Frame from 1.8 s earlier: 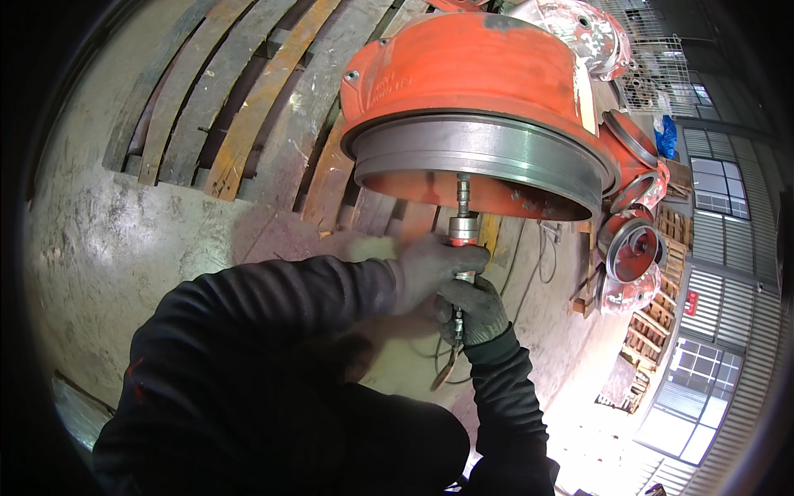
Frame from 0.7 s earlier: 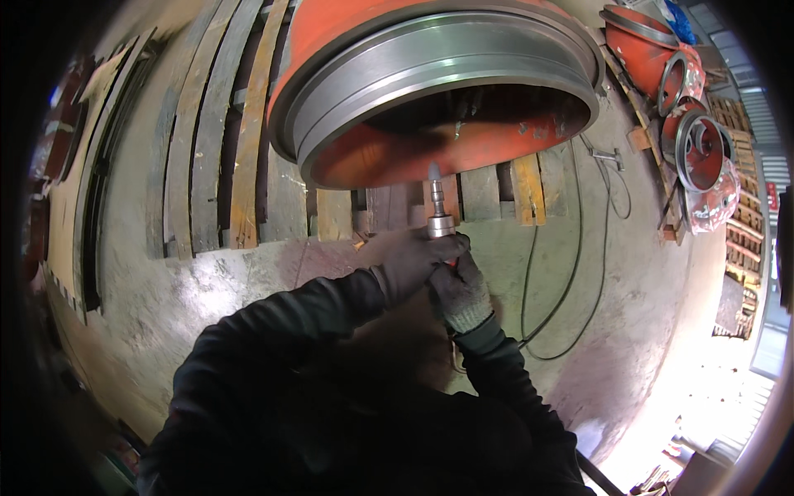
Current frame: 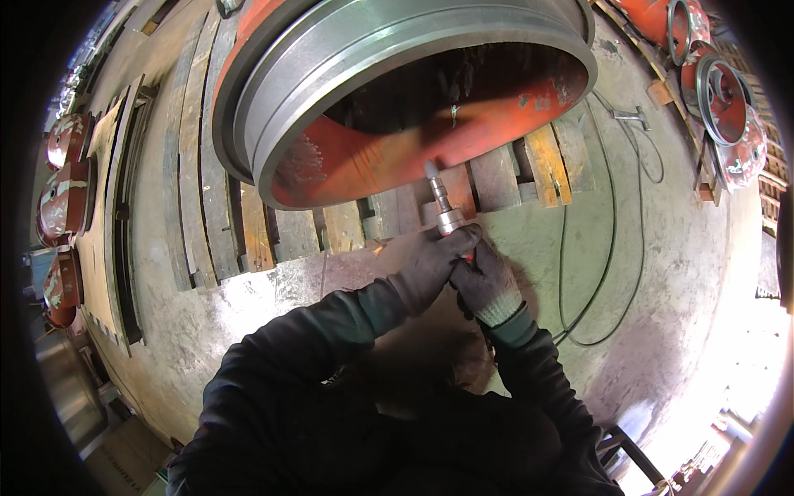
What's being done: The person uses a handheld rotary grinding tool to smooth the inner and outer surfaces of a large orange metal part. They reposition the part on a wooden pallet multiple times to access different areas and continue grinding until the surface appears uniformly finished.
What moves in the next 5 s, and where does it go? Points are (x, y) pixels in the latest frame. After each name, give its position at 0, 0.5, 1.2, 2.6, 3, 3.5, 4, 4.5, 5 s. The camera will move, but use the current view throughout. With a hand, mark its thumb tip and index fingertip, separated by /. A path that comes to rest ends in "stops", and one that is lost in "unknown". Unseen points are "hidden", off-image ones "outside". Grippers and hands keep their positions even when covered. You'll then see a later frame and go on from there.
pneumatic rotary die grinder: (452, 224) (448, 223) (437, 222) (438, 223) (437, 219) (419, 215) (426, 212) stops
left hand: (469, 234)/(470, 248) (461, 232)/(467, 243) (455, 233)/(456, 237) (455, 232)/(456, 240) (446, 251)/(455, 229) (445, 229)/(448, 216) (437, 259)/(446, 224) (444, 256)/(453, 224) (443, 248)/(452, 220)
right hand: (453, 265)/(458, 247) (451, 262)/(455, 243) (445, 253)/(445, 234) (439, 256)/(440, 245) (436, 254)/(438, 241) (425, 253)/(430, 238) (426, 250)/(437, 237) (426, 252)/(435, 236) (435, 249)/(434, 246)

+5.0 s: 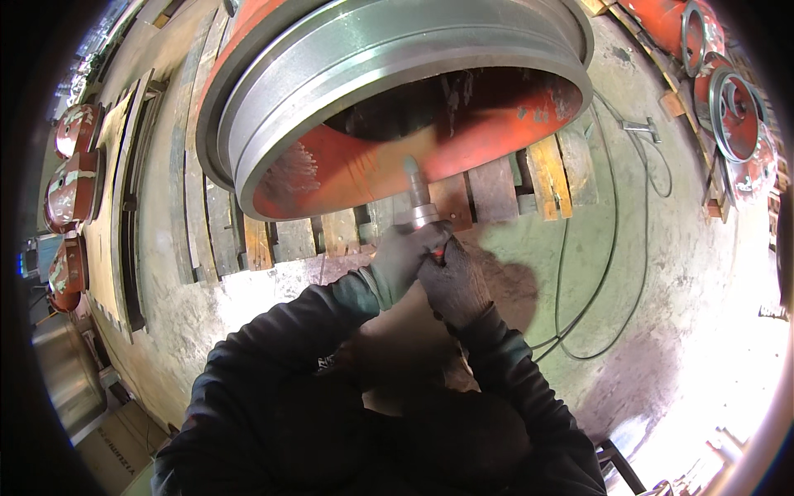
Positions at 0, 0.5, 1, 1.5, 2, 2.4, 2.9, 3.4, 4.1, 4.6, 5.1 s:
pneumatic rotary die grinder: (426, 219) (429, 213) (426, 211) (419, 207) (418, 202) (417, 198) (425, 193) (424, 179) (435, 219) (432, 226) (435, 227)
left hand: (437, 256)/(448, 229) (442, 247)/(446, 233) (440, 250)/(447, 219) (434, 251)/(446, 218) (431, 250)/(441, 216) (430, 248)/(438, 220) (439, 227)/(440, 210) (438, 218)/(442, 204) (452, 259)/(458, 245) (446, 266)/(457, 242) (456, 240)/(455, 252)
right hand: (429, 258)/(429, 254) (429, 251)/(430, 247) (427, 253)/(430, 240) (420, 248)/(423, 238) (419, 249)/(426, 248) (416, 244)/(424, 242) (421, 239)/(428, 244) (432, 230)/(433, 228) (437, 259)/(441, 269) (439, 271)/(442, 272) (438, 269)/(443, 270)

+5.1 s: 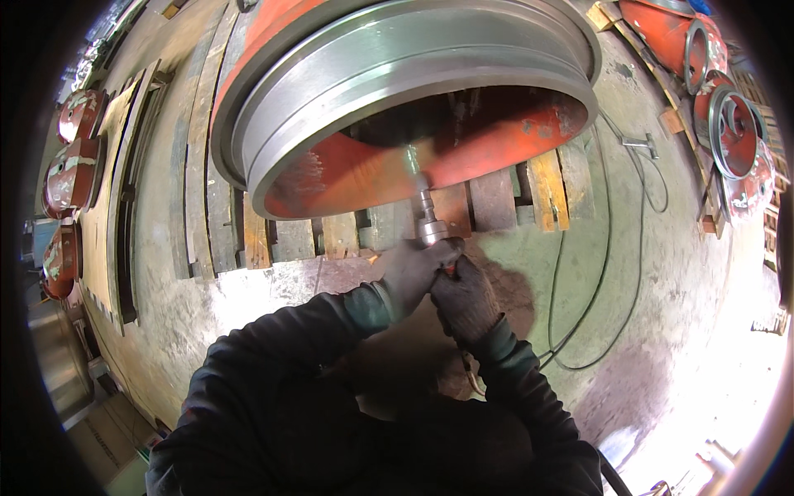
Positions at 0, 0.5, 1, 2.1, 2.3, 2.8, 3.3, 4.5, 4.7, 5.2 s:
pneumatic rotary die grinder: (434, 234) (426, 235) (427, 236) (424, 234) (426, 233) (427, 234) (424, 236) (423, 225) stops
left hand: (455, 247)/(453, 259) (439, 272)/(455, 238) (449, 257)/(448, 251) (441, 268)/(447, 238) (441, 270)/(448, 239) (443, 262)/(447, 238) (437, 275)/(443, 254) (441, 258)/(446, 236) (437, 268)/(443, 238) (434, 271)/(447, 227)
right hand: (436, 276)/(440, 276) (429, 269)/(431, 274) (428, 272)/(431, 276) (421, 277)/(427, 262) (422, 279)/(425, 261) (424, 280)/(426, 265) (418, 279)/(424, 259) (420, 269)/(424, 270) stops

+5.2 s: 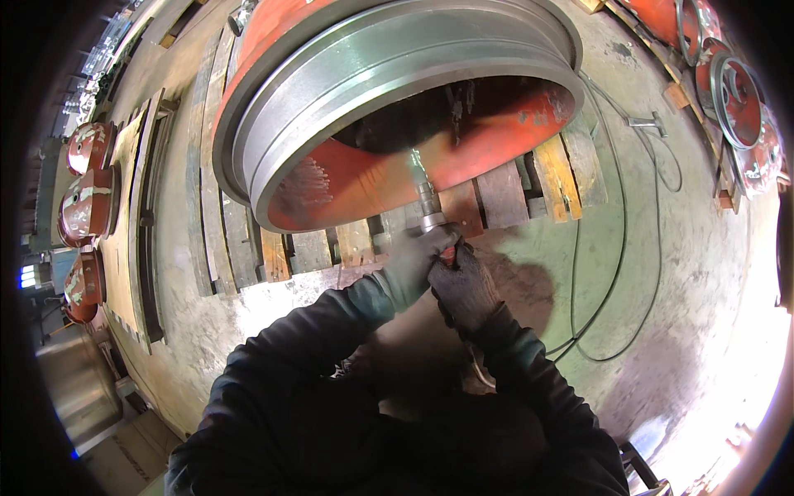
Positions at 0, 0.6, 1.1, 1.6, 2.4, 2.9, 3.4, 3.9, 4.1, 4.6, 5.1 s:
pneumatic rotary die grinder: (434, 223) (431, 220) (428, 215) (421, 212) (422, 206) (423, 206) (425, 204) (427, 204) (436, 199) (437, 189) (451, 201)
left hand: (450, 271)/(459, 226) (446, 267)/(459, 227) (441, 261)/(449, 217) (443, 245)/(448, 216) (440, 238)/(444, 213) (438, 227)/(451, 212) (436, 210)/(448, 206) (444, 256)/(450, 217) (455, 250)/(460, 212) (453, 228)/(464, 198) (455, 217)/(462, 192)
right hand: (431, 268)/(438, 268) (432, 267)/(436, 265) (419, 273)/(419, 254) (412, 259)/(420, 249) (414, 251)/(423, 244) (411, 254)/(421, 243) (413, 249)/(424, 241) (426, 253)/(434, 247) (428, 240)/(436, 243) (440, 235)/(446, 243) (439, 236)/(446, 243)

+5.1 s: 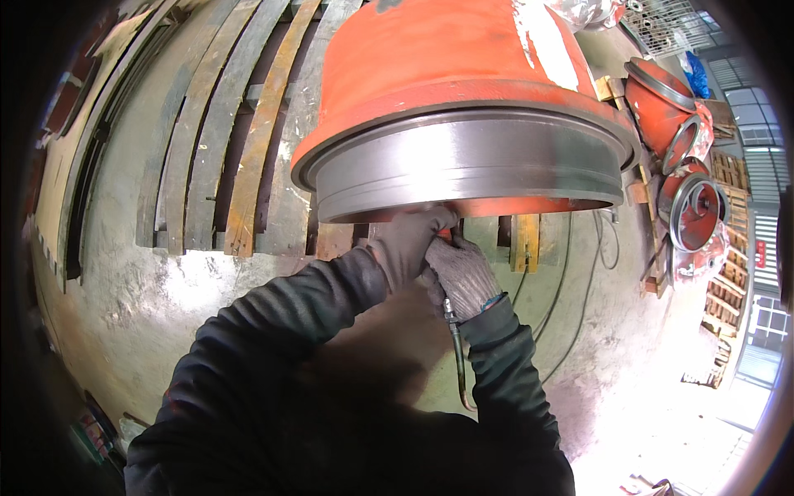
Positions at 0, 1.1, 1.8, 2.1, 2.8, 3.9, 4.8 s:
pneumatic rotary die grinder: (444, 231) (448, 249) (445, 259) stops
left hand: (440, 244)/(454, 225) (467, 266)/(463, 265) (465, 275)/(461, 265) (463, 276)/(459, 268) (455, 270)/(452, 274) stops
right hand: (428, 259)/(430, 267) (446, 279)/(444, 285) (444, 287)/(445, 294) (441, 293)/(442, 287) (440, 281)/(434, 285) stops

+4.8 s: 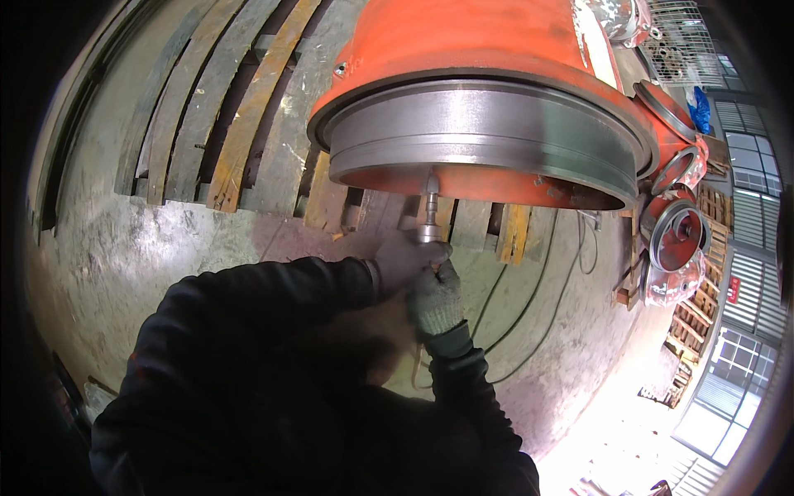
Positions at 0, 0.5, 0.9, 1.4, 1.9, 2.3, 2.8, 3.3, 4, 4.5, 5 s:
pneumatic rotary die grinder: (429, 236) (425, 233) (427, 234) (425, 234) (425, 226) (422, 228) (423, 222) (426, 220) (429, 210) (432, 201) (431, 198)
left hand: (444, 249)/(437, 256) (440, 252)/(437, 252) (444, 251)/(439, 253) (441, 251)/(438, 252) (443, 245)/(436, 249) (441, 243)/(436, 248) (443, 235)/(441, 237) (442, 239)/(442, 240) (447, 226)/(444, 223) (448, 219)/(447, 220) (453, 212)/(452, 214)
right hand: (425, 266)/(416, 265) (426, 259)/(415, 266) (420, 264)/(415, 262) (416, 267)/(413, 271) (417, 255)/(410, 254) (415, 257)/(411, 260) (418, 249)/(411, 247) (433, 245)/(416, 252) (434, 241)/(423, 232) (430, 232)/(421, 223) (432, 235)/(426, 227)

